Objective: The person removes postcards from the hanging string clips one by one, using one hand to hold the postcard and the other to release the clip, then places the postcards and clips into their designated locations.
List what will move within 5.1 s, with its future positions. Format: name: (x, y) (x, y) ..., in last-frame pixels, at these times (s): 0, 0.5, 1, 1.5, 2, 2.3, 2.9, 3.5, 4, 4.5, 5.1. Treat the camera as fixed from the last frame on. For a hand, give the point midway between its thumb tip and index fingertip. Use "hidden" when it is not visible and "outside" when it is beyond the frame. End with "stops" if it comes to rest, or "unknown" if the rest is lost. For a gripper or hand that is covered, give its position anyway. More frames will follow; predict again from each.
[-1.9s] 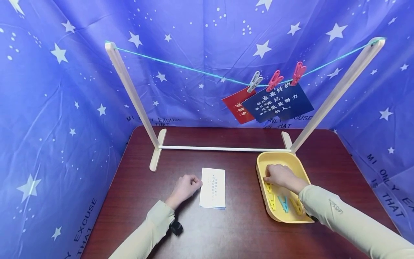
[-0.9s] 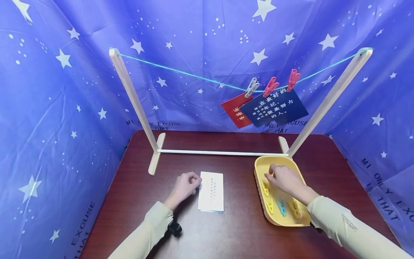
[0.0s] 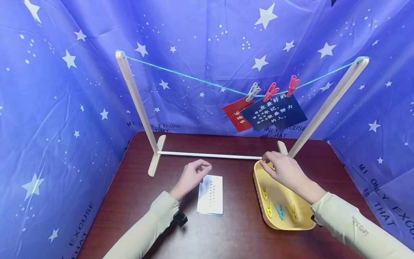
red postcard: (238, 114) (238, 114) (238, 114) (238, 114) (238, 114) (238, 115) (237, 117) (236, 118) (237, 119) (234, 118) (229, 118)
left hand: (216, 168) (221, 152) (227, 138) (232, 124) (235, 119) (236, 118) (235, 119) (234, 121) (233, 122) (229, 122) (223, 122)
right hand: (269, 163) (266, 149) (263, 121) (258, 89) (260, 87) (260, 87) (260, 89) (261, 92) (263, 90) (264, 84) (268, 83)

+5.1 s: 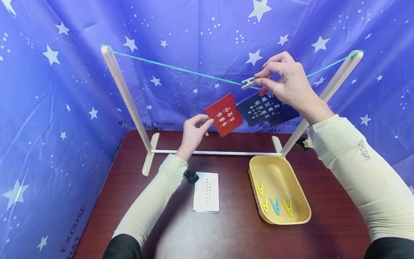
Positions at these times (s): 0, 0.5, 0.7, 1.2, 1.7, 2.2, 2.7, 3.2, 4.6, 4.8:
red postcard: (224, 115) (219, 118) (217, 120) (215, 125) (216, 133) (215, 143) (214, 152) (213, 163) (209, 183) (208, 184)
grey clothespin: (249, 83) (251, 89) (253, 93) (254, 107) (254, 119) (255, 131) (258, 140) (259, 149) (267, 171) (267, 175)
left hand: (218, 119) (212, 123) (211, 125) (208, 129) (208, 136) (207, 141) (206, 147) (205, 157) (203, 177) (203, 178)
right hand: (263, 78) (265, 87) (266, 92) (267, 105) (267, 117) (266, 129) (267, 139) (266, 147) (271, 168) (272, 171)

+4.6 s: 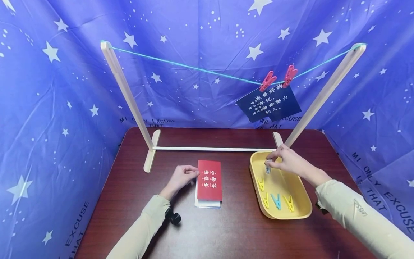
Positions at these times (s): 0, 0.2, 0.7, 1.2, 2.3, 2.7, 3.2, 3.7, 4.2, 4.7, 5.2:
grey clothespin: (268, 167) (268, 171) (269, 176) (269, 182) (271, 186) stops
left hand: (204, 174) (204, 175) (204, 178) (203, 179) (202, 179) (201, 179) (200, 177) (203, 172) (210, 165) (216, 158) (223, 145)
right hand: (272, 164) (273, 167) (273, 172) (272, 178) (274, 180) (274, 180) (274, 179) (276, 176) (276, 169) (271, 161) (271, 141)

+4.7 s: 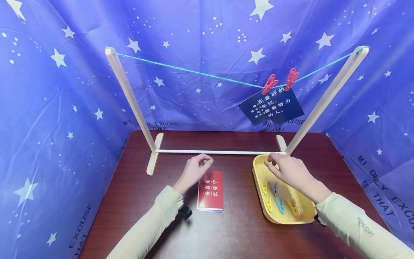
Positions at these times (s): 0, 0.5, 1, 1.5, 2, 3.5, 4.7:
left hand: (218, 161) (225, 148) (235, 132) (243, 122) (251, 116) (254, 118) (250, 113)
right hand: (274, 164) (273, 143) (275, 130) (281, 102) (279, 79) stops

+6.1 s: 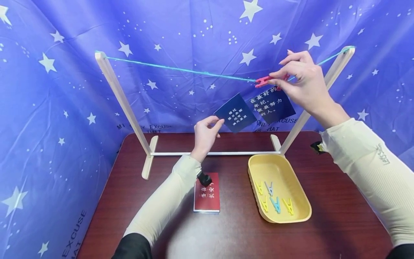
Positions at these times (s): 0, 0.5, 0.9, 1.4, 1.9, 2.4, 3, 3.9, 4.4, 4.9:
blue postcard with small text: (235, 114) (229, 118) (225, 121) (224, 128) (224, 138) (224, 146) (219, 153) (215, 157) (214, 160) (212, 161)
pink clothespin: (263, 81) (266, 88) (269, 94) (270, 111) (269, 124) (266, 132) (266, 142) (268, 148) (269, 156) (271, 159)
left hand: (229, 120) (222, 123) (219, 127) (217, 133) (216, 137) (216, 140) (211, 144) (208, 148) (207, 151) (205, 153)
right hand: (278, 76) (280, 83) (285, 92) (284, 109) (283, 123) (280, 131) (278, 140) (277, 146) (276, 152) (276, 156)

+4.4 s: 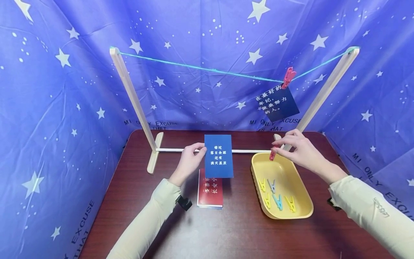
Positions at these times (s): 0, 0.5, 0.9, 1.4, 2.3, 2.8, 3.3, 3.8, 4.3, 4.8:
blue postcard with small text: (219, 156) (217, 158) (216, 159) (214, 163) (213, 171) (211, 177) (210, 179) (211, 182) stops
pink clothespin: (273, 153) (274, 157) (276, 160) (277, 165) (279, 173) (280, 178) (281, 181) (283, 184) (283, 185) (283, 188)
left hand: (212, 147) (211, 149) (210, 151) (208, 154) (207, 163) (206, 167) (205, 170) (206, 173) (206, 177) (205, 177)
right hand: (280, 149) (280, 153) (281, 154) (281, 160) (283, 169) (283, 172) (285, 177) (286, 181) stops

